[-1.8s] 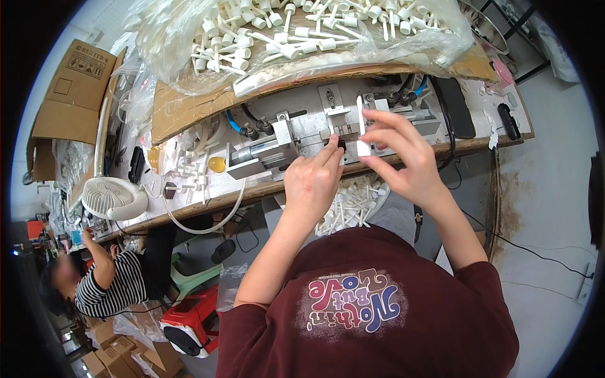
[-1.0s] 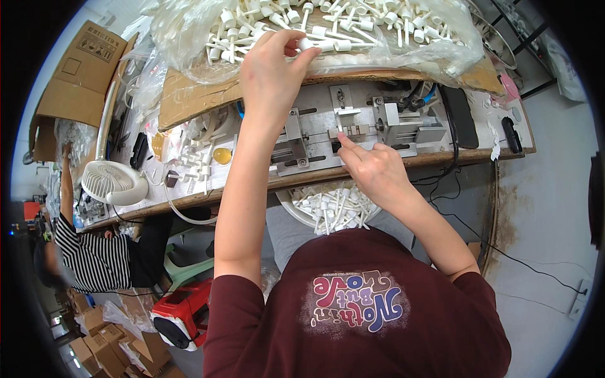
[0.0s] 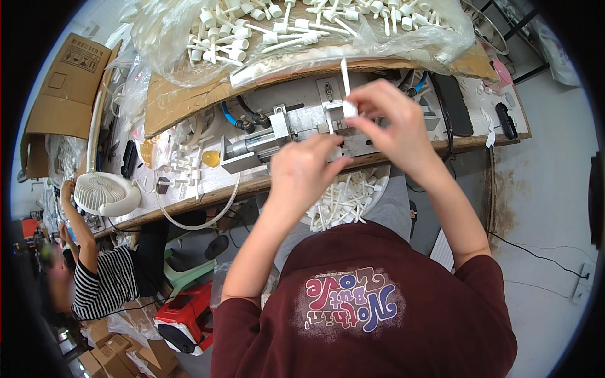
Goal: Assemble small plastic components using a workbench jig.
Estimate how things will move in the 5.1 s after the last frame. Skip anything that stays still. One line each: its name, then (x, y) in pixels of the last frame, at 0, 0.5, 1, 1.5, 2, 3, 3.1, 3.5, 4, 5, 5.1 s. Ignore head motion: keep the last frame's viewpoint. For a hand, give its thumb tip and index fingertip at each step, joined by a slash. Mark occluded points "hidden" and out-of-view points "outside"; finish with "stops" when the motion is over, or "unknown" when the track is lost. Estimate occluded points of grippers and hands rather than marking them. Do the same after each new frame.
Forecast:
white plastic capped stem: (348, 96) (329, 122) (335, 142) hidden hidden hidden hidden hidden hidden hidden hidden
white plastic capped stem: (305, 40) (308, 36) (319, 112) (329, 124) hidden hidden hidden hidden hidden hidden hidden
white plastic capped stem: hidden hidden hidden (295, 31) (330, 129) (334, 143) (332, 145) (328, 123) (332, 176) hidden hidden
white plastic capped stem: hidden hidden hidden hidden (347, 78) (379, 149) (389, 136) (382, 129) (328, 131) hidden hidden
white plastic capped stem: hidden hidden hidden hidden hidden hidden hidden hidden (325, 12) (307, 117) (304, 134)
left hand: (340, 155)/(336, 139) (326, 39)/(296, 33) (323, 140)/(321, 117) (335, 161)/(338, 146) (332, 152)/(326, 129) (339, 166)/(338, 143) (338, 170)/(336, 152) (337, 163)/(337, 147) (325, 15)/(332, 6) (320, 144)/(307, 123) (316, 158)/(305, 139)
right hand: (351, 118)/(352, 100) (344, 158)/(338, 150) (317, 64)/(324, 48) (309, 35)/(299, 23) (347, 126)/(336, 104) (369, 148)/(363, 122) (372, 143)/(375, 109) (372, 153)/(378, 128) (344, 169)/(340, 158) (375, 4)/outside (374, 6)/outside

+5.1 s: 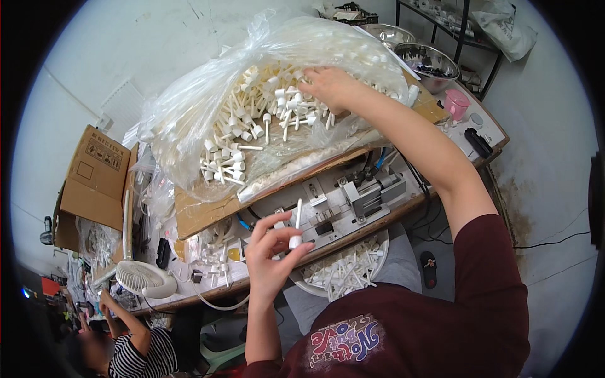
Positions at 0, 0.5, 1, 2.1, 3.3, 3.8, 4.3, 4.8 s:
white plastic capped stem: (297, 230) (311, 244) (320, 242) (316, 210) (321, 215) (324, 228) hidden hidden
white plastic capped stem: hidden hidden hidden (336, 120) (348, 192) (345, 223) (319, 214) (322, 237)
white plastic capped stem: hidden hidden hidden hidden (249, 175) (249, 175) (250, 172) (293, 211)
left hand: (309, 245)/(299, 232) (322, 259)/(313, 247) (333, 256)/(324, 241) (338, 232)/(327, 215) (332, 242)/(331, 230) (295, 208)/(288, 201) (254, 175)/(252, 166) (306, 228)/(297, 212)
right hand: (335, 98)/(300, 83) (326, 101)/(297, 85) (294, 150)/(277, 119) (343, 127)/(339, 116) (363, 212)/(358, 195) (348, 241)/(351, 224) (333, 239)/(333, 235) (309, 164)/(313, 151)

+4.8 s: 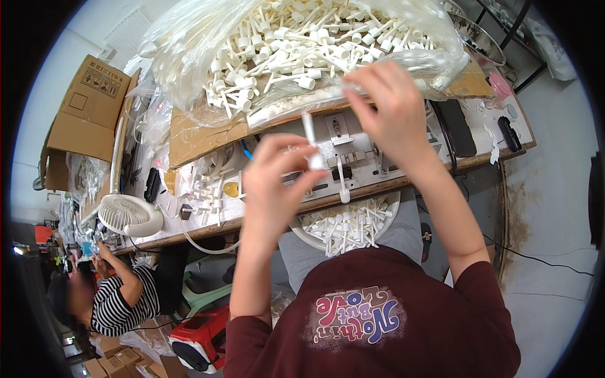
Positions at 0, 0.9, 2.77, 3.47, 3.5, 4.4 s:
white plastic capped stem: (313, 147) (340, 174) hidden hidden hidden hidden
white plastic capped stem: hidden hidden (347, 64) (345, 167) (343, 169) hidden
left hand: (324, 170)/(317, 149) (379, 226)/(380, 208) (351, 280)/(358, 263) (347, 194)/(349, 173) (346, 198)/(348, 177) (350, 186)/(343, 171)
right hand: (342, 95)/(349, 81) (351, 93)/(356, 77) (360, 70)/(347, 62) (357, 187)/(341, 175) (360, 190)/(342, 178) (375, 194)/(371, 176)

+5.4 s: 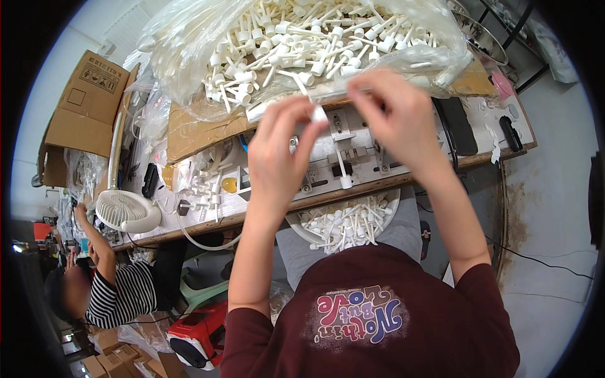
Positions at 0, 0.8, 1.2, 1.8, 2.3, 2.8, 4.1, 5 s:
white plastic capped stem: (313, 105) (339, 151) (341, 197) hidden hidden hidden hidden hidden
white plastic capped stem: hidden (357, 126) (344, 157) (344, 171) hidden hidden hidden hidden
white plastic capped stem: hidden (305, 75) (305, 75) (313, 125) (340, 150) (340, 159) hidden hidden
white plastic capped stem: hidden hidden hidden hidden (329, 68) (335, 95) (500, 140) hidden
white plastic capped stem: hidden hidden hidden hidden hidden hidden (297, 67) (333, 167)
left hand: (325, 124)/(313, 109) (348, 189)/(345, 176) (310, 89)/(297, 79) (324, 146)/(318, 128) (347, 189)/(346, 174) (348, 185)/(343, 173) (303, 78)/(299, 58) (339, 198)/(338, 182)
right hand: (353, 97)/(357, 90) (359, 147)/(361, 130) (358, 193)/(354, 183) (347, 161)/(349, 151) (317, 76)/(330, 62) (338, 114)/(340, 98) (490, 139)/(500, 136) (472, 94)/(482, 83)

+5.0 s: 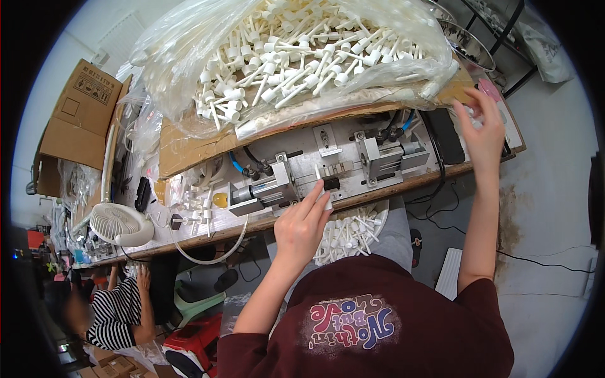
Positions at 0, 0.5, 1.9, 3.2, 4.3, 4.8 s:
white plastic capped stem: (320, 181) (327, 171) hidden hidden hidden hidden
white plastic capped stem: hidden (301, 87) (366, 189) hidden hidden hidden
white plastic capped stem: hidden hidden hidden (312, 189) (331, 186) (331, 186)
white plastic capped stem: hidden hidden hidden hidden (343, 178) (326, 170)
left hand: (327, 212)/(326, 197) (334, 208)/(334, 193) (299, 152)/(307, 142) (314, 210)/(315, 187) (294, 129)/(290, 113) (297, 98)/(294, 84)
right hand: (457, 103)/(466, 92) (314, 86)/(308, 80) (362, 208)/(366, 192) (331, 193)/(328, 180) (356, 206)/(350, 194) (346, 207)/(338, 198)

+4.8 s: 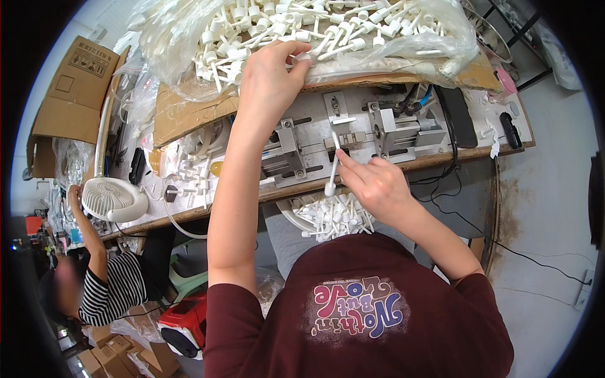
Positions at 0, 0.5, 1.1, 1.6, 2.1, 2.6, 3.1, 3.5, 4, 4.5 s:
white plastic capped stem: (303, 57) (311, 95) (336, 142) (336, 137) hidden hidden hidden hidden hidden hidden
bunch of white capped stems: hidden hidden hidden (376, 7) (347, 149) (335, 172) (339, 192) (351, 181) (357, 174) (304, 202)
white plastic capped stem: hidden hidden hidden hidden (369, 120) (372, 120) (359, 157) (335, 144) (336, 138) hidden
white plastic capped stem: hidden hidden hidden hidden (387, 108) (393, 115) (370, 161) (396, 149) (403, 145) (339, 145)
left hand: (308, 61)/(306, 46) (314, 116)/(311, 92) (339, 180)/(340, 163) (342, 177)/(342, 161) (345, 169)/(331, 119) (345, 179)/(345, 152) (353, 198)/(354, 177) (335, 182)/(341, 165) (337, 178)/(342, 160) (310, 206)/(311, 193)
right hand: (355, 181)/(347, 171) (351, 174)/(346, 166) (341, 40)/(332, 28) (361, 18)/(368, 12) (377, 96)/(369, 100) (377, 109)/(370, 111) (359, 160)/(348, 159) (390, 147)/(385, 125) (402, 162)/(403, 141) (355, 178)/(350, 166)

